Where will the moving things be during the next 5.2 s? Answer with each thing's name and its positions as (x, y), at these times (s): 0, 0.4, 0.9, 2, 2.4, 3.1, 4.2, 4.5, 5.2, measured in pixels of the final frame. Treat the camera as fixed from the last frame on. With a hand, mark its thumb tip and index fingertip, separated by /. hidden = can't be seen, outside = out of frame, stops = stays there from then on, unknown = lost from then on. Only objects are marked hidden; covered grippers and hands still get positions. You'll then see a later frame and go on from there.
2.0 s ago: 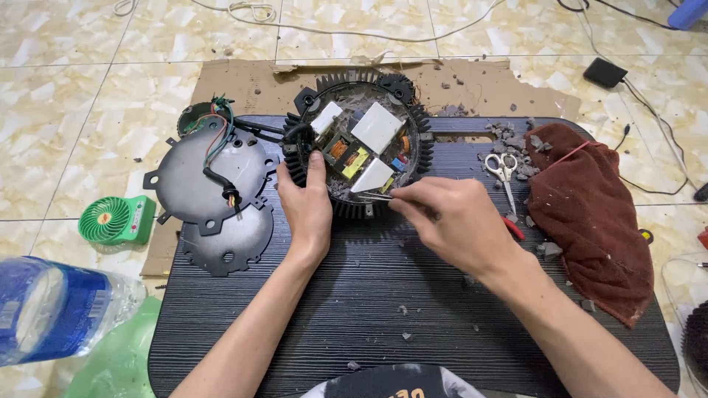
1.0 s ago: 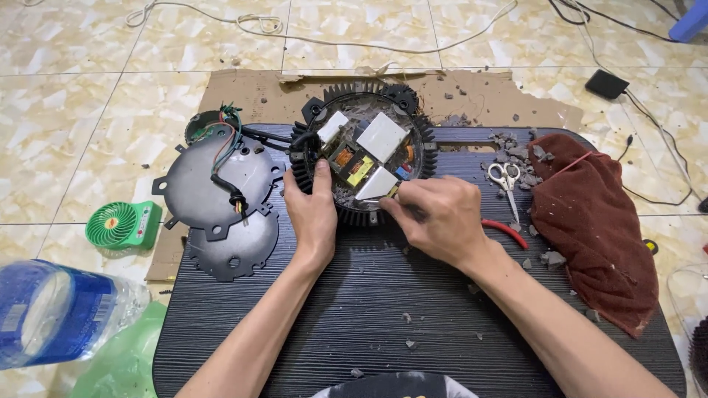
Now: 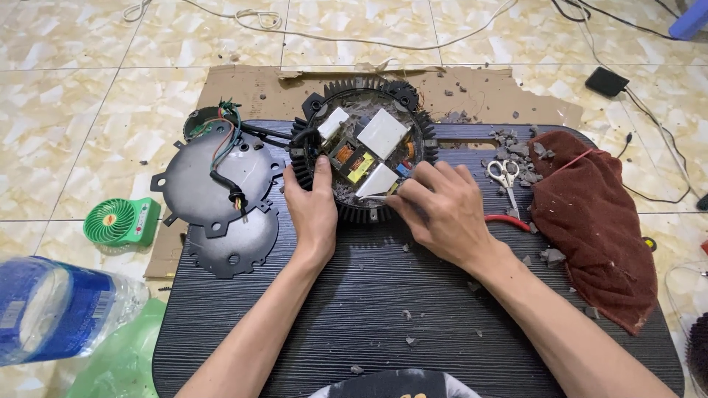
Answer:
metal tweezers: (385, 198) (386, 199) (381, 197) (397, 201) (391, 200) (390, 202) (395, 206) (397, 205) (472, 153)
right hand: (389, 194)/(404, 202) (389, 193)/(404, 199) (379, 197)/(397, 206) (397, 210)/(392, 200) (401, 202)/(399, 197) (399, 204)/(400, 200) (409, 207)/(403, 205) (409, 203)/(403, 206) (475, 155)/(473, 149)

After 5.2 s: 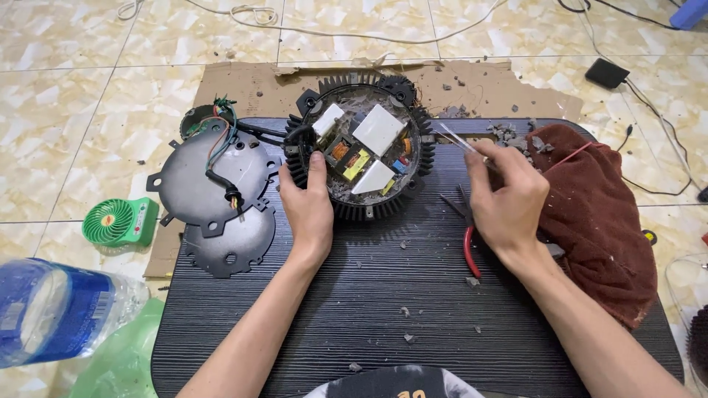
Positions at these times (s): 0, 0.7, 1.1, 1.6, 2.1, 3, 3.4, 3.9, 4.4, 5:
metal tweezers: (469, 148) (394, 207) (392, 205) (388, 205) (383, 200) (384, 194) (489, 146) (457, 172) (467, 159) (470, 160)
red-handled pliers: (468, 227) (468, 227) (468, 227) (468, 227) (468, 227) (468, 227) (468, 227) (517, 234) (535, 226) (534, 216)
right hand: (472, 150)/(470, 144) (405, 212)/(400, 205) (404, 214)/(395, 208) (405, 215)/(394, 213) (392, 204)/(387, 204) (394, 189)/(386, 186) (491, 145)/(490, 138) (463, 176)/(454, 162) (478, 169)/(466, 155) (485, 169)/(479, 158)

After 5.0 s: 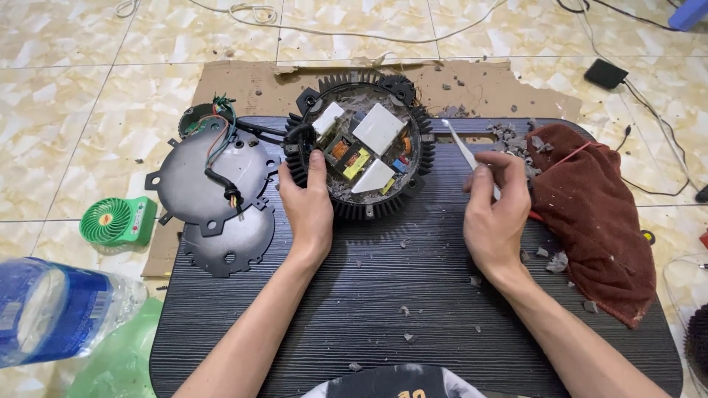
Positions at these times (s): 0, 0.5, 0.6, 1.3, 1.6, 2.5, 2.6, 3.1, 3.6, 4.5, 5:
metal tweezers: (470, 159) (464, 158) (461, 136) (443, 158) (439, 94) (448, 176) (441, 153) (446, 101) (435, 173) (434, 176) (426, 204)
red-handled pliers: (534, 216) (525, 209) (514, 207) stops
left hand: (320, 151)/(285, 165) (320, 152)/(286, 166) (320, 153)/(287, 164) (302, 149)/(301, 154) (300, 146)/(300, 152) (299, 154)/(288, 160) (304, 146)/(298, 151) (307, 149)/(278, 164) (313, 153)/(283, 146) (330, 116)/(306, 119) (330, 141)/(300, 146)
right hand: (484, 168)/(479, 157) (476, 179)/(461, 170) (473, 159)/(461, 150) (457, 184)/(446, 169) (451, 117)/(444, 102) (457, 199)/(454, 188) (449, 177)/(446, 165) (454, 120)/(448, 116) (442, 172)/(429, 170) (445, 172)/(422, 180) (444, 195)/(415, 208)

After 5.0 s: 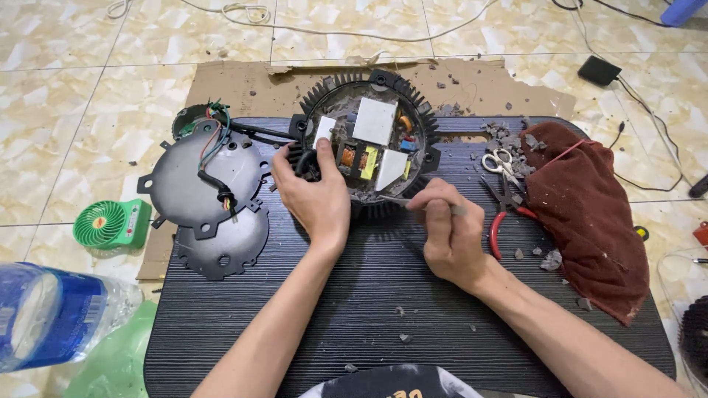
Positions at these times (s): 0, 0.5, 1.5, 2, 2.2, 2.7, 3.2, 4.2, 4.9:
metal tweezers: (418, 205) (403, 205) (422, 188) (426, 183) (418, 191) (419, 188) (422, 182) (489, 144) (442, 192)
left hand: (322, 142)/(292, 147) (335, 134)/(288, 136) (333, 138)/(295, 128) (332, 138)/(290, 129) (330, 137)/(289, 132) stops
right hand: (436, 196)/(408, 209) (410, 211)/(393, 213) (434, 173)/(406, 191) (439, 164)/(409, 185) (424, 173)/(399, 193) (425, 172)/(398, 191) (431, 163)/(401, 184) (525, 135)/(484, 132) (451, 180)/(416, 190)

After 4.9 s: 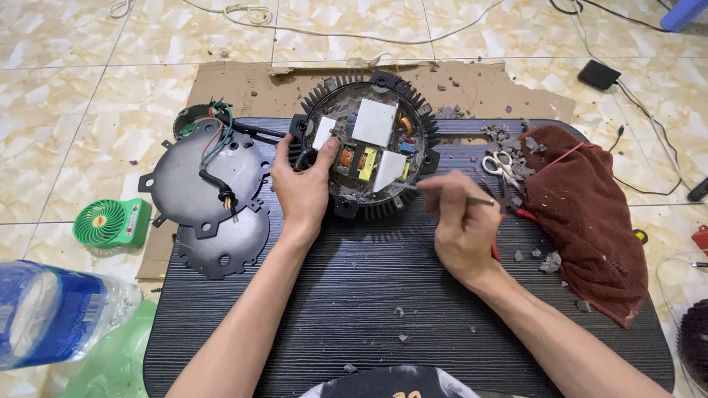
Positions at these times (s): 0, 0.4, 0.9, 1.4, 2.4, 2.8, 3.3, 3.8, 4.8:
metal tweezers: (442, 193) (430, 203) (430, 203) (428, 193) (433, 176) (433, 177) (429, 185) (435, 194) (432, 201)
right hand: (452, 181)/(417, 191) (420, 194)/(399, 203) (420, 190)/(396, 202) (414, 190)/(410, 187) (432, 164)/(428, 162) (435, 166)/(429, 163) (424, 176)/(420, 173) (435, 185)/(421, 191) (423, 192)/(419, 188)

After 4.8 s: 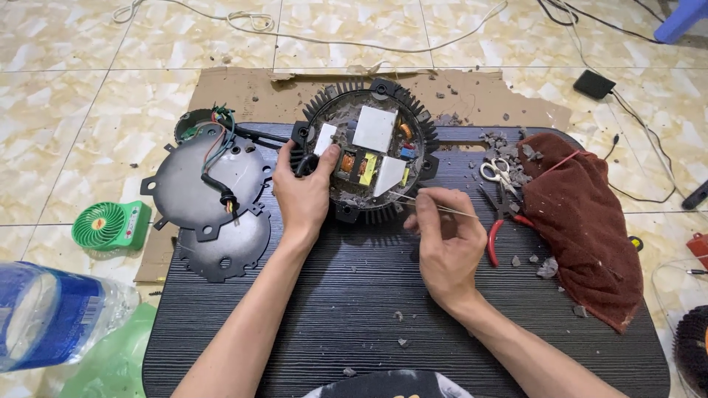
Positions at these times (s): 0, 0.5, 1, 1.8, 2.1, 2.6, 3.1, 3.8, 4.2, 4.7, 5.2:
metal tweezers: (431, 206) (441, 205) (439, 191) (436, 193) (436, 188) (434, 181) (433, 179) (436, 183) (437, 182) (434, 186) (436, 193)
right hand: (422, 197)/(419, 193) (429, 195)/(428, 197) (420, 184)/(418, 194) (440, 191)/(439, 184) (442, 184)/(439, 180) (439, 169)/(437, 173) (436, 163)/(434, 170) (427, 169)/(429, 216) (433, 169)/(440, 207) (415, 182)/(440, 222) (417, 181)/(435, 214)

